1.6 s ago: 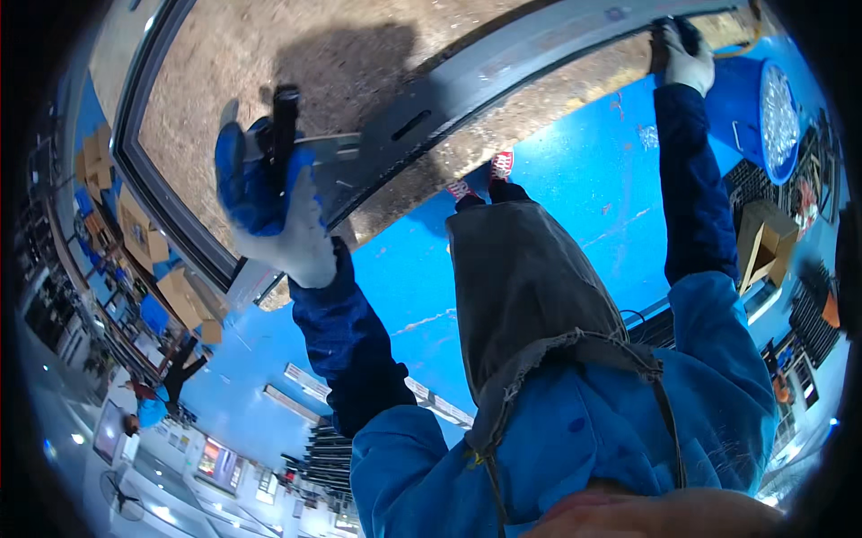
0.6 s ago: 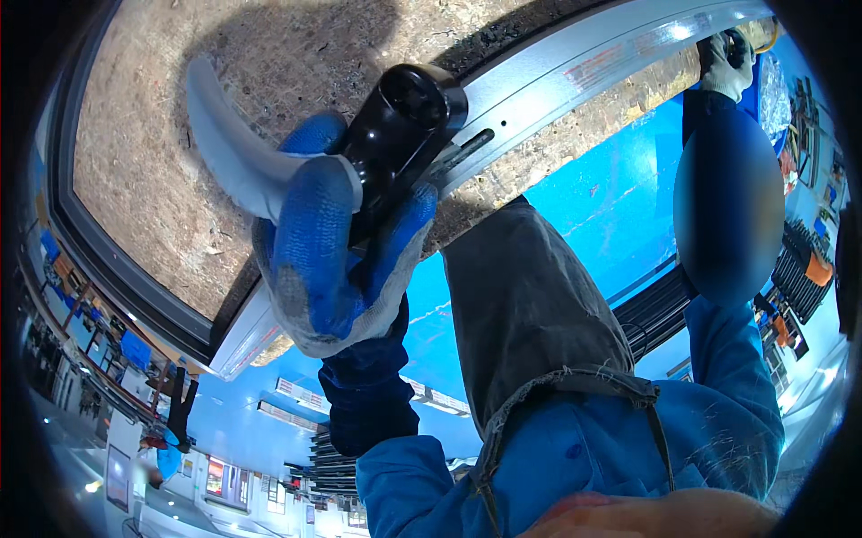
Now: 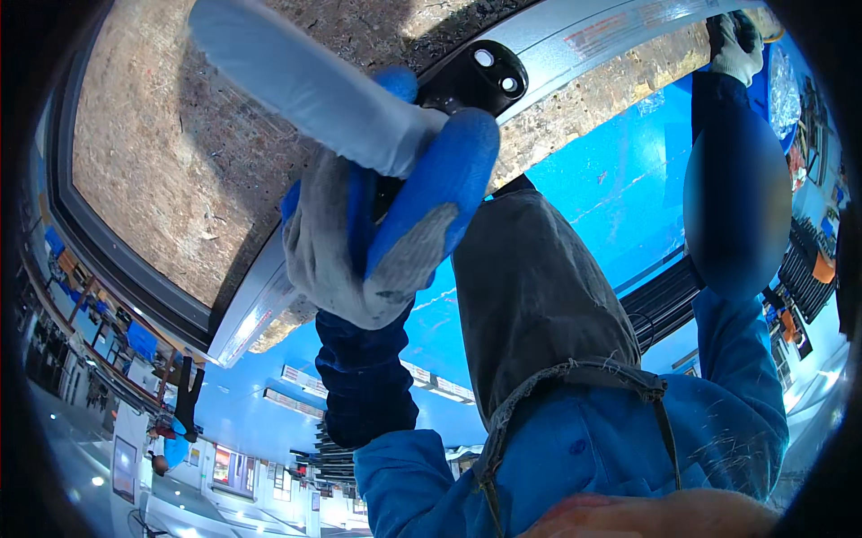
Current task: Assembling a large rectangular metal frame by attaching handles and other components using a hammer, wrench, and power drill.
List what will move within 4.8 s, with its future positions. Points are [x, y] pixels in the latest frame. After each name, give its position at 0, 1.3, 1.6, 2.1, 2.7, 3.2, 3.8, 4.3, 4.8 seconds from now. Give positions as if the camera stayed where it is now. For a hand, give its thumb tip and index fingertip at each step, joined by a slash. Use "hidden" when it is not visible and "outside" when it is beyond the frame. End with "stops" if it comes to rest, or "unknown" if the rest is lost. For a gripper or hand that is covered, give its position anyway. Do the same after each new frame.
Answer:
black window handle with grey wrapped lever: [411, 132] [420, 107] [423, 112] [416, 138] [424, 131] [440, 100] [460, 94] [453, 110] [438, 110]
left hand: [432, 174]/[303, 140] [439, 151]/[426, 109] [475, 168]/[389, 104] [458, 154]/[395, 118] [450, 157]/[378, 118] [455, 135]/[393, 95] [478, 134]/[406, 85] [483, 131]/[409, 96] [438, 146]/[365, 114]
right hand: [735, 19]/[736, 12] [719, 9]/[728, 8] [713, 13]/[725, 9] [721, 20]/[733, 14] [719, 18]/[728, 10] unknown

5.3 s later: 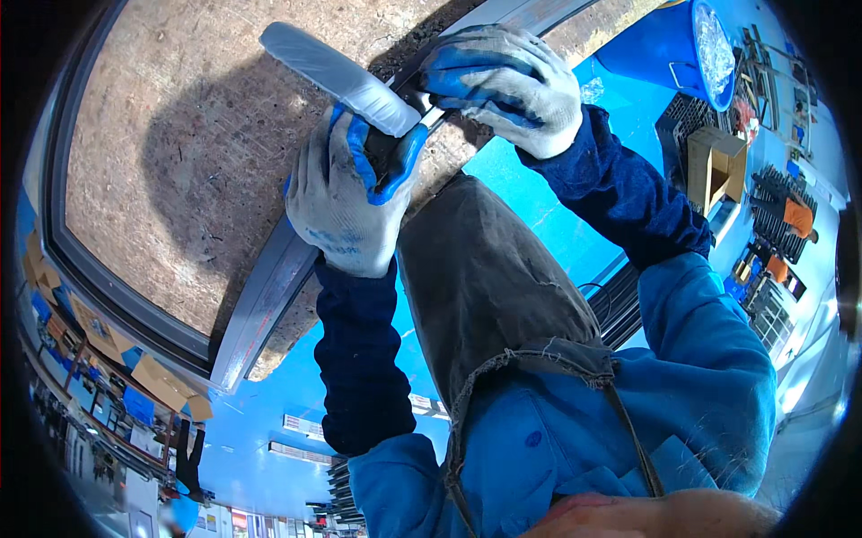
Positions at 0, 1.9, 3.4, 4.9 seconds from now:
black window handle with grey wrapped lever: [391, 114] [405, 99] [354, 137] [354, 142]
left hand: [407, 126]/[353, 110] [399, 146]/[357, 118] [364, 171]/[326, 150] [366, 180]/[315, 155]
right hand: [469, 110]/[450, 78] outside [654, 17]/[624, 11] unknown

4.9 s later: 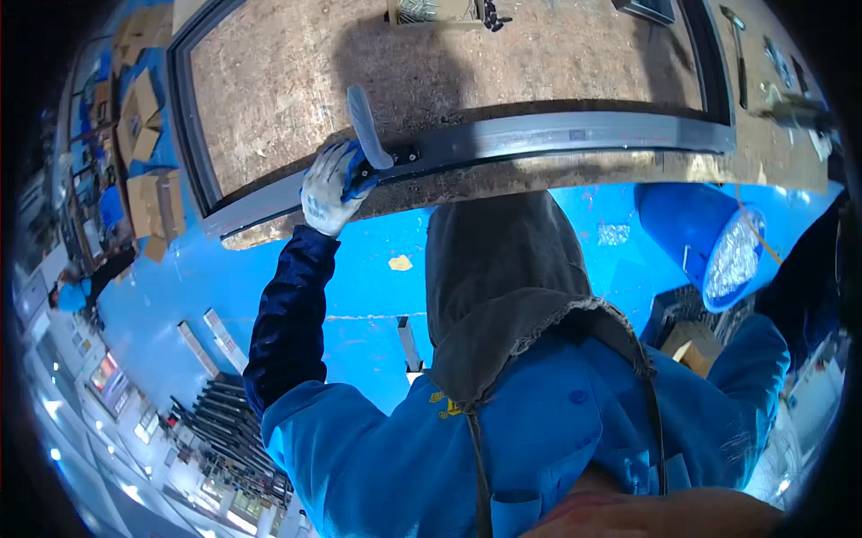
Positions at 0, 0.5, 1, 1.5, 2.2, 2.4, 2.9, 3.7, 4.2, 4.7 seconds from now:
black window handle with grey wrapped lever: [379, 156] [398, 154] [399, 157] [396, 156] [402, 151] [400, 154] [400, 152] [403, 150] stops
silver pneumatic drill with yellow hose: hidden [474, 48] [505, 49] [485, 66] [456, 163] [450, 163] hidden hidden hidden hidden
left hand: [371, 180]/[355, 149] [385, 181]/[371, 148] [385, 181]/[369, 146] [383, 180]/[368, 145] [386, 173]/[371, 144] [388, 175]/[374, 146] [388, 176]/[373, 145] [388, 172]/[373, 142] stops

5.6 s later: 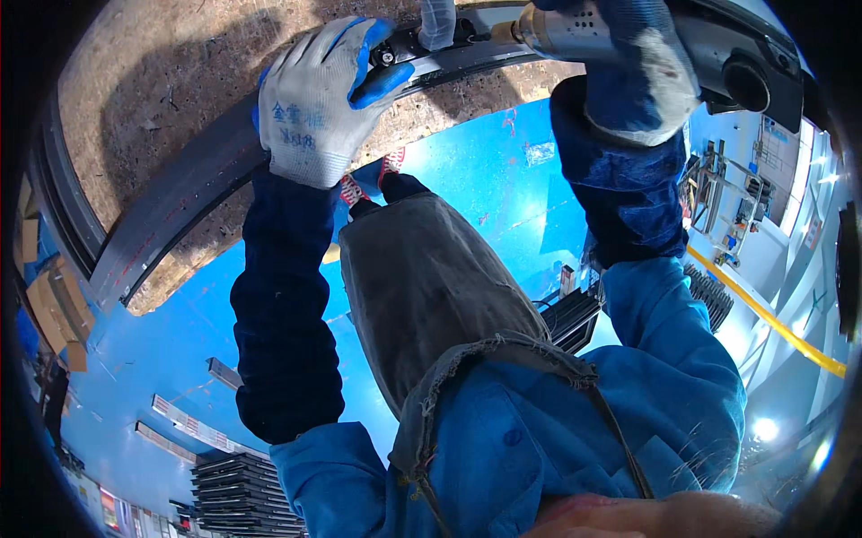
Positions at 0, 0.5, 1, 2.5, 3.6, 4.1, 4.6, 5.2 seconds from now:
black window handle with grey wrapped lever: [435, 32] [441, 15] [427, 28] [403, 36] [414, 36] [428, 30] [444, 25] [406, 45]
silver pneumatic drill with yellow hose: hidden [573, 21] [535, 24] [439, 4] [451, 11] outside [665, 19] [661, 43]
left hand: [400, 75]/[376, 26] [397, 76]/[379, 27] [396, 75]/[372, 26] [395, 89]/[377, 44] [396, 82]/[371, 35] [399, 79]/[383, 29] [393, 84]/[370, 27] [395, 103]/[365, 32]

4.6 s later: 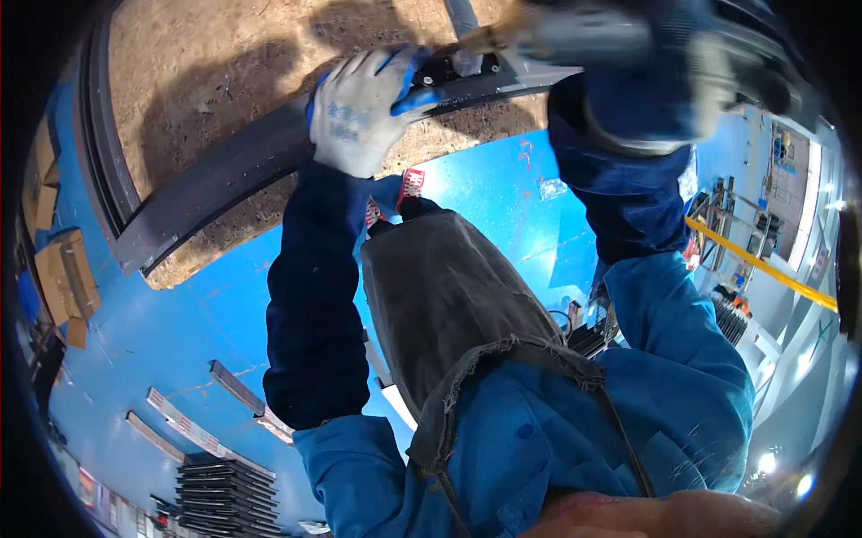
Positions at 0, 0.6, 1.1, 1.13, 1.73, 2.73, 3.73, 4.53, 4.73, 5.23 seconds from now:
black window handle with grey wrapped lever: [465, 56] [434, 72] [429, 75] [427, 77] [452, 70] [473, 72] [478, 68] [453, 72] stops
silver pneumatic drill with yellow hose: [613, 38] [638, 63] [610, 49] [610, 49] [614, 60] [568, 37] [525, 120] [613, 77] [603, 67] [593, 70]
small silver screw: [494, 67] [494, 67] [472, 73] [473, 74] [485, 70] hidden [498, 69] [486, 74] stops
left hand: [421, 104]/[404, 55] [423, 120]/[400, 59] [441, 110]/[433, 67] [435, 113]/[428, 70] [427, 112]/[440, 76] [373, 104]/[393, 56] [404, 76]/[387, 42] [445, 103]/[449, 62] [444, 102]/[446, 68] [452, 99]/[449, 76]
right hand: [682, 18]/outside [714, 98]/[705, 24] [686, 92]/[676, 4] [689, 91]/[677, 4] [697, 95]/[670, 2] [682, 42]/outside [624, 146]/[591, 89] [678, 79]/[676, 33] [664, 68]/[658, 22] [652, 76]/[645, 23]

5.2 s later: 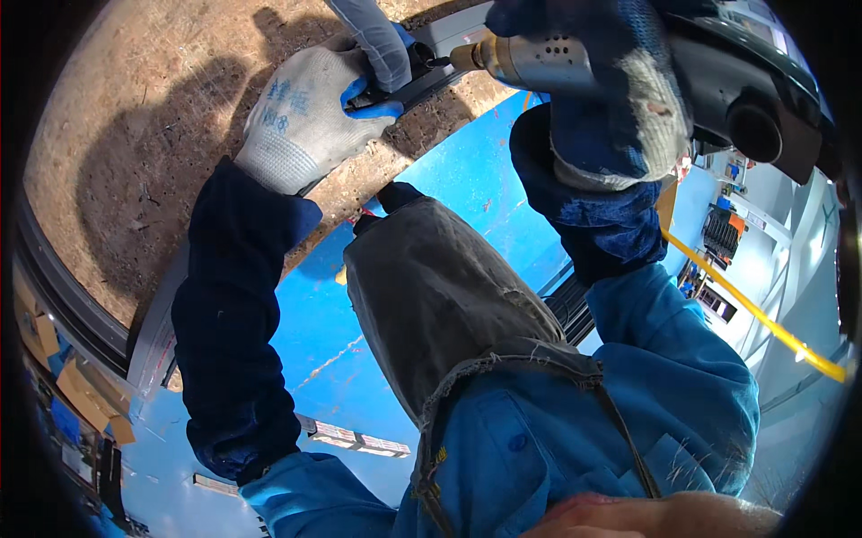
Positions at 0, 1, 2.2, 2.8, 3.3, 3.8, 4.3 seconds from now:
black window handle with grey wrapped lever: [391, 65] [392, 64] [364, 77] [397, 54] [386, 59] [338, 104] [328, 105]
silver pneumatic drill with yellow hose: [593, 67] [581, 62] [419, 122] [453, 133] outside outside outside
left hand: [394, 108]/[381, 77] [395, 113]/[392, 71] [352, 145]/[318, 115] [364, 145]/[311, 93] [351, 100]/[337, 5] [320, 140]/[278, 116] [298, 89]/[301, 77]
right hand: [686, 75]/outside [702, 73]/outside [505, 106]/outside [419, 118]/[364, 23] outside outside outside

